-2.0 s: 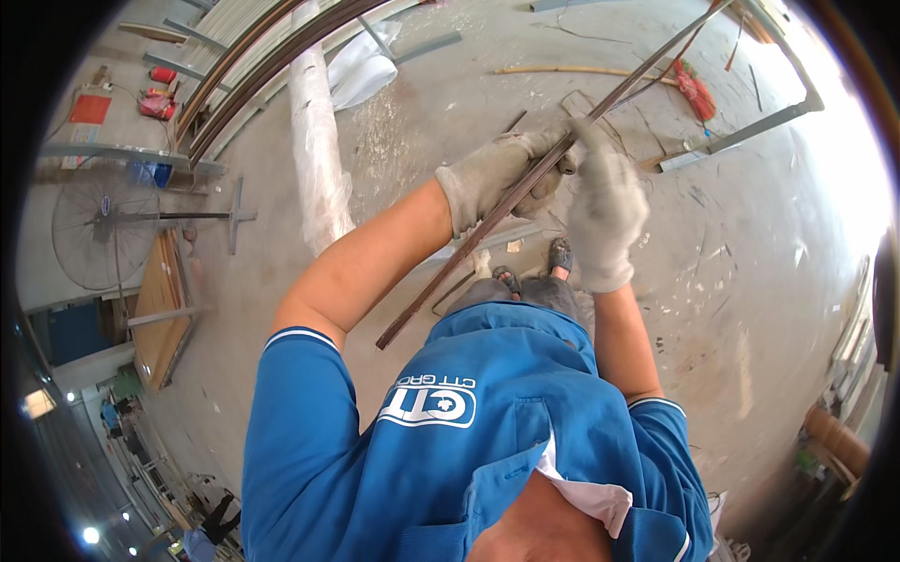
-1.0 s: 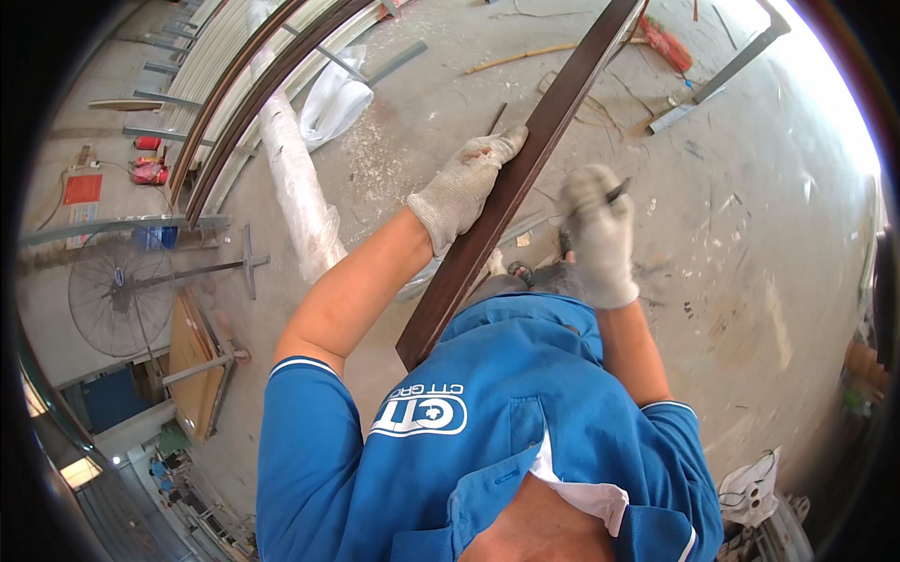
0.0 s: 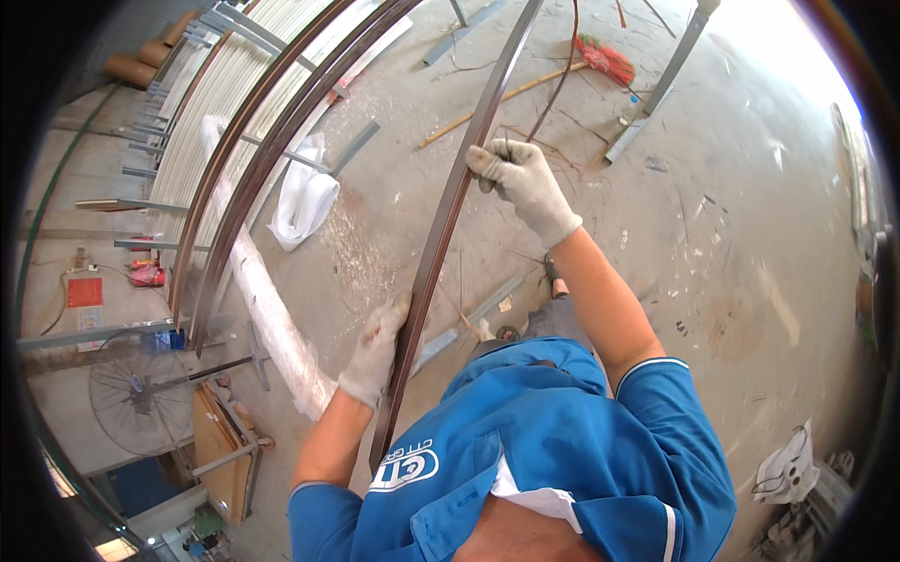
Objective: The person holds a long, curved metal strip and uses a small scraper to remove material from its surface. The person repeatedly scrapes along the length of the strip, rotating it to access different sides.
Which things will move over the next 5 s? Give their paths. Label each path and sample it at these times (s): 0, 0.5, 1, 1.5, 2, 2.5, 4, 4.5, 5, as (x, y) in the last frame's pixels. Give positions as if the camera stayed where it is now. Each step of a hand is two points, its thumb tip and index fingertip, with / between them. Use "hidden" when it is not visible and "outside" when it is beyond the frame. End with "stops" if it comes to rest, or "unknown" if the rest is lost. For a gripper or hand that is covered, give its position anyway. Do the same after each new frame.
long brown wood-grain strip: (454, 194) (499, 85) (518, 55) (502, 45) (500, 73) (495, 78) (478, 65) stops
small black scraper blade: (515, 166) (552, 41) hidden hidden hidden (593, 2) (542, 18) (553, 5) (578, 6)
left hand: (403, 292)/(419, 327) (428, 286)/(436, 304) (518, 160)/(481, 116) (474, 152)/(446, 124) (445, 176)/(416, 140) (448, 184)/(412, 145) (430, 160)/(406, 123) (429, 163)/(405, 127) (423, 166)/(401, 130)
right hand: (466, 152)/(473, 171) (529, 32)/(509, 30) (533, 25)/(527, 36) (530, 21)/(526, 23) (526, 30)/(521, 33) (558, 3)/(553, 4) (531, 12)/(530, 5) outside (567, 4)/outside

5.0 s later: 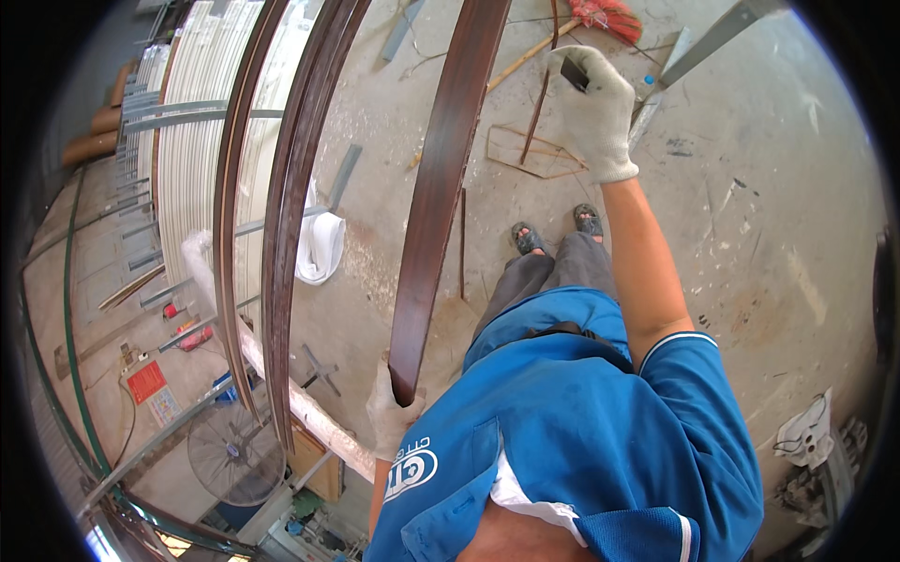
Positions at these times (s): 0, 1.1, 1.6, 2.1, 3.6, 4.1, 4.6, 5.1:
long brown wood-grain strip: (442, 171) (440, 168) (437, 167) (450, 138) (466, 96) (456, 119) (473, 77) (478, 134)
small black scraper blade: (574, 74) (518, 109) (489, 113) (548, 92) (615, 68) (516, 157) (582, 66) (535, 82)
left hand: (422, 388)/(388, 350) (420, 385)/(386, 347) (420, 385)/(387, 348) (434, 351)/(390, 307) (469, 300)/(421, 237) (455, 322)/(409, 274) (430, 338)/(389, 329) (430, 348)/(389, 330)
right hand: (554, 70)/(557, 53) (506, 95)/(498, 74) (499, 91)/(496, 75) (506, 90)/(512, 81) (585, 44)/(589, 46) (503, 143)/(496, 116) (544, 48)/(522, 61) (508, 72)/(484, 88)

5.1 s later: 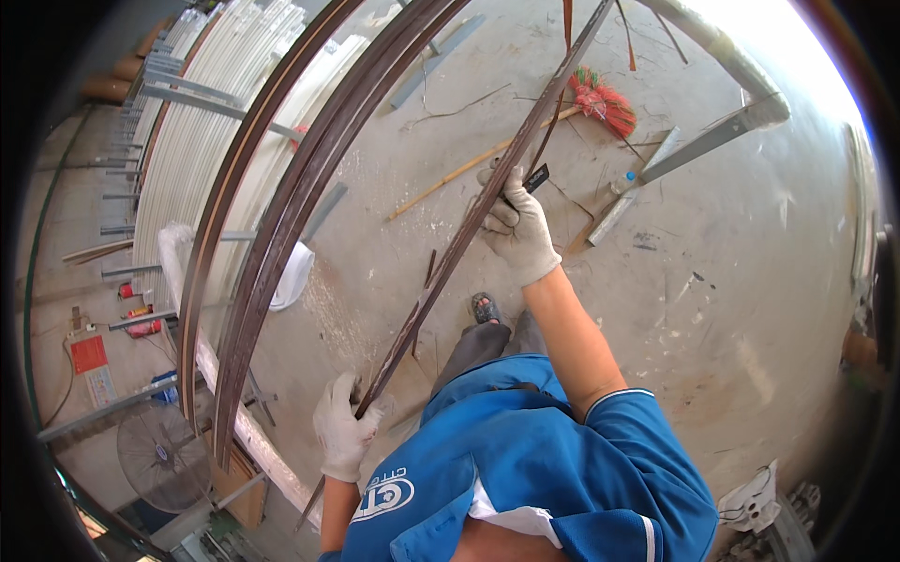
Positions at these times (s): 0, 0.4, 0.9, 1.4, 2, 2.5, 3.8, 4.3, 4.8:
long brown wood-grain strip: (475, 218) (458, 238) (455, 227) (501, 153) (525, 130) (523, 148) (484, 155) (482, 170) (478, 182)
small black scraper blade: (534, 180) (529, 169) (572, 179) (634, 109) outside hidden hidden hidden hidden
left hand: (394, 400)/(357, 377) (399, 399)/(377, 354) (382, 376)/(369, 329) (411, 337)/(400, 315) (386, 356)/(377, 353) (385, 374)/(379, 358) (378, 357)/(374, 357) (393, 343)/(387, 343) (401, 343)/(395, 346)
right hand: (514, 165)/(490, 176) (502, 164)/(491, 168) (568, 180)/(560, 169) (634, 112)/(631, 98) outside outside outside (458, 232)/(415, 212) (555, 80)/(533, 50)

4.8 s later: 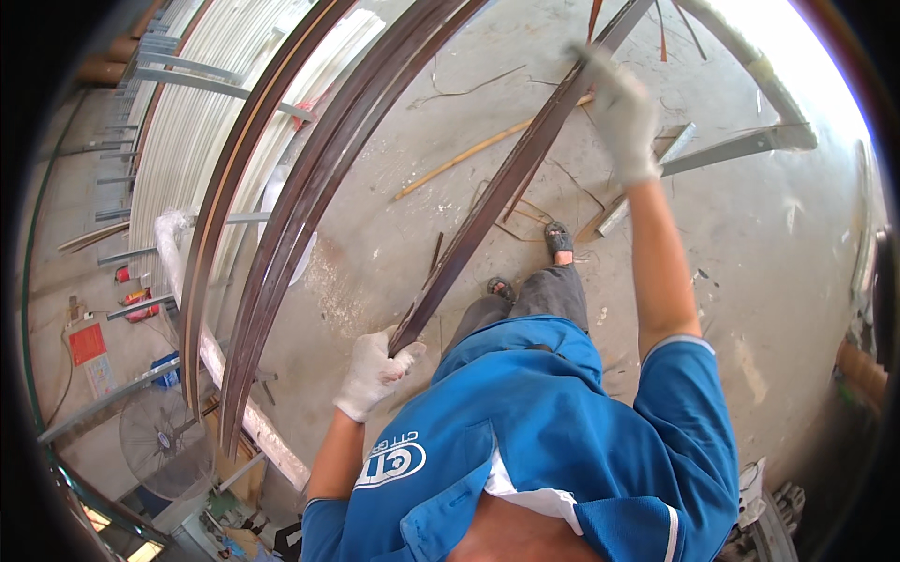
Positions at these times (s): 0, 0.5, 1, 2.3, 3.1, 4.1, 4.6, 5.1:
long brown wood-grain strip: (506, 183) (526, 158) (527, 165) (514, 180) (479, 226) (509, 197) (479, 244) (449, 276)
small black scraper blade: hidden hidden hidden (620, 5) hidden hidden (550, 168) (496, 173)
left hand: (423, 348)/(415, 350) (416, 358)/(408, 364) (419, 361)/(416, 364) (411, 355)/(406, 355) (430, 338)/(426, 334) (422, 358)/(420, 356) (410, 373)/(407, 363) (404, 373)/(399, 356)
right hand: (598, 85)/(580, 50) (601, 51)/(582, 25) (590, 80)/(564, 48) (642, 34)/(632, 12) (449, 286)/(423, 275) (497, 240)/(482, 237) (560, 188)/(547, 170) (508, 208)/(474, 172)

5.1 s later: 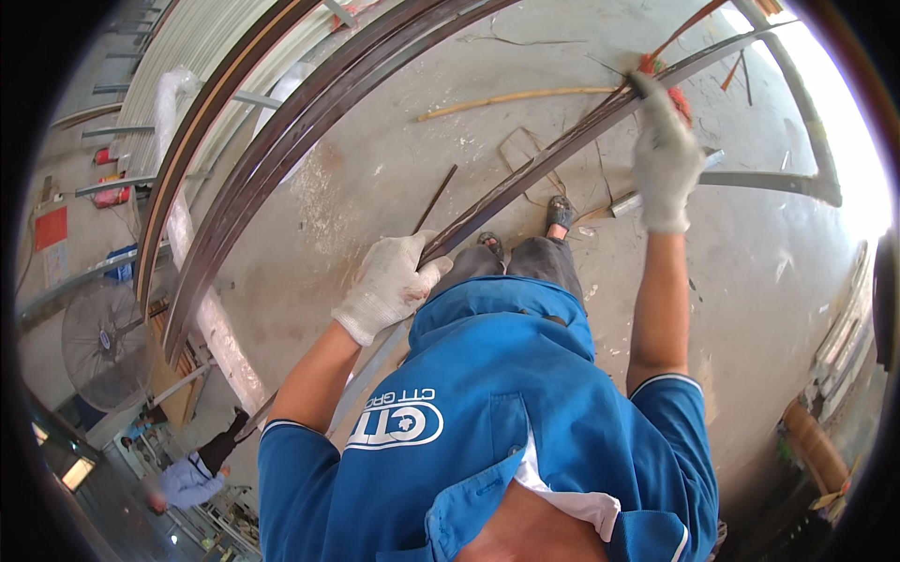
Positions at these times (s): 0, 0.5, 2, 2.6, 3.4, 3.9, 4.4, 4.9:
long brown wood-grain strip: (534, 170) (522, 178) (589, 151) (572, 144) (553, 182) (548, 187) (531, 167) (513, 160)
small black scraper blade: (637, 86) hidden (748, 96) hidden hidden hidden (669, 192) (651, 164)
left hand: (448, 267)/(438, 249) (434, 278)/(432, 253) (423, 327)/(408, 329) (405, 324)/(389, 325) (430, 331)/(416, 327) (438, 307)/(422, 303) (399, 293)/(390, 265) (383, 290)/(372, 248)
right hand: (629, 121)/(621, 74) (570, 165)/(557, 135) (742, 96)/(728, 86) (586, 185)/(564, 145) (631, 141)/(628, 116) (657, 154)/(653, 126) (639, 170)/(628, 163) (604, 148)/(595, 141)

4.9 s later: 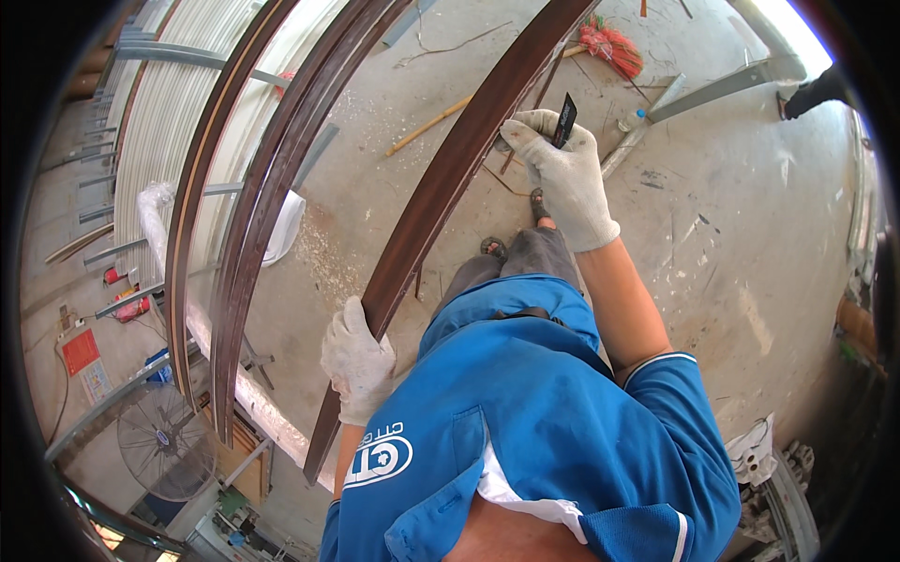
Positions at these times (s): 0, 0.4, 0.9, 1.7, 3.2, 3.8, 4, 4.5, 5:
long brown wood-grain strip: (450, 171) (446, 169) (440, 174) (438, 180) (458, 159) (454, 163) (453, 164) (454, 167) (458, 152)
small black scraper blade: (564, 121) (562, 121) (550, 124) (558, 118) (610, 56) (604, 55) (605, 61) (602, 64) hidden
left hand: (374, 331)/(351, 297) (373, 332)/(347, 295) (366, 320)/(344, 291) (370, 322)/(348, 291) (385, 334)/(361, 300) (382, 335)/(355, 298) (380, 334)/(352, 297) (382, 331)/(361, 297) (388, 326)/(373, 303)
right hand: (507, 128)/(500, 125) (510, 129)/(504, 132) (513, 136)/(513, 137) (514, 124)/(510, 126) (566, 53)/(559, 58) (568, 59)/(559, 61) (570, 60)/(560, 57) (582, 60)/(586, 60) (616, 51)/(611, 54)

